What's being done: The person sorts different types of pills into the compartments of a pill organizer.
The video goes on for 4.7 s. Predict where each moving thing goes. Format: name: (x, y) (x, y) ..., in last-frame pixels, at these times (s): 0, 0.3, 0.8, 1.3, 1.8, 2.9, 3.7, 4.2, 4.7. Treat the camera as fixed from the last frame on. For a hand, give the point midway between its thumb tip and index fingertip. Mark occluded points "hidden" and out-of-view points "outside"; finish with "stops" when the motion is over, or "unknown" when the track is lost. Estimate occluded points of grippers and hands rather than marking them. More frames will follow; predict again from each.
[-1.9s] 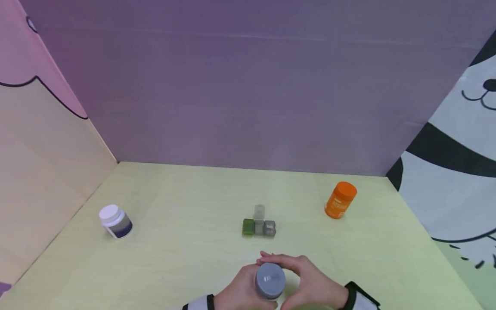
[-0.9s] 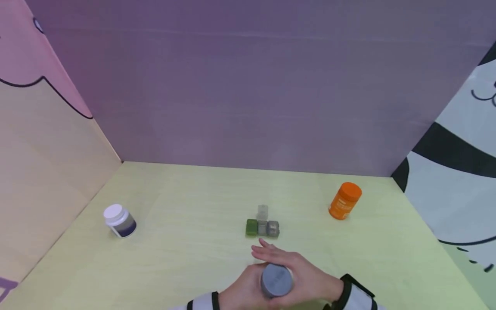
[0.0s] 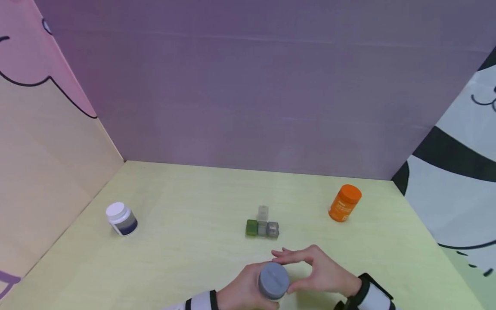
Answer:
gray bottle cap with orange inner rim: (274, 280) (274, 279) (273, 279) (274, 281) (275, 281) (343, 207) (363, 226) (353, 248) (354, 249)
right hand: (281, 276) (273, 280) (267, 283) (269, 286) (270, 282) (338, 208) (360, 226) (352, 248) (352, 251)

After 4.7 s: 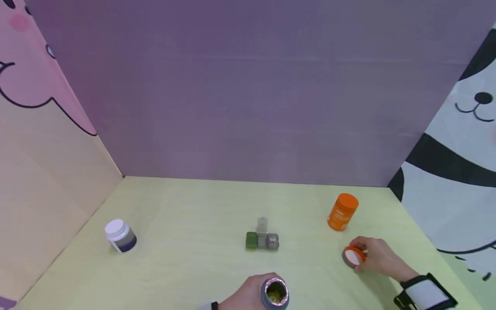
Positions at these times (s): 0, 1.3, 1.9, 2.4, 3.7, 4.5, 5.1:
gray pill bottle with white and orange label: (274, 295) (274, 296) (273, 296) (274, 296) (241, 218) (247, 220) (246, 222)
left hand: (286, 300) (286, 300) (286, 299) (286, 300) (248, 220) (251, 221) (253, 222)
right hand: (353, 259) (297, 214) (274, 229) (271, 239) stops

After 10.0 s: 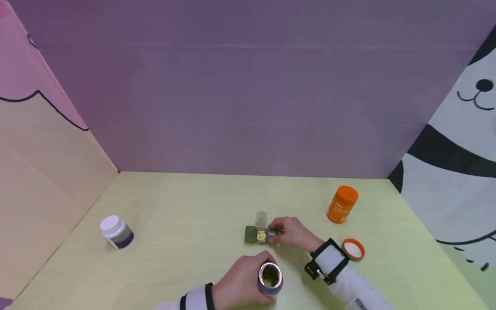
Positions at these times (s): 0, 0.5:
right hand: (270, 235) (284, 227)

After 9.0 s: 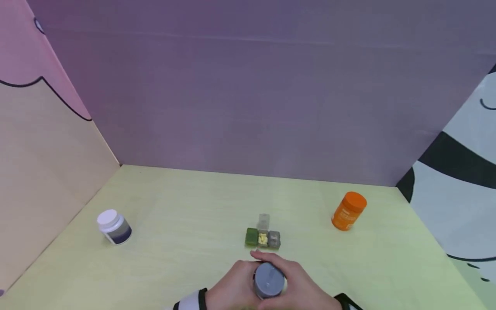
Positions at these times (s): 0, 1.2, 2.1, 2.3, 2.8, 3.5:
left hand: (282, 287) (279, 292) (278, 291) (279, 290) (282, 289) (261, 257)

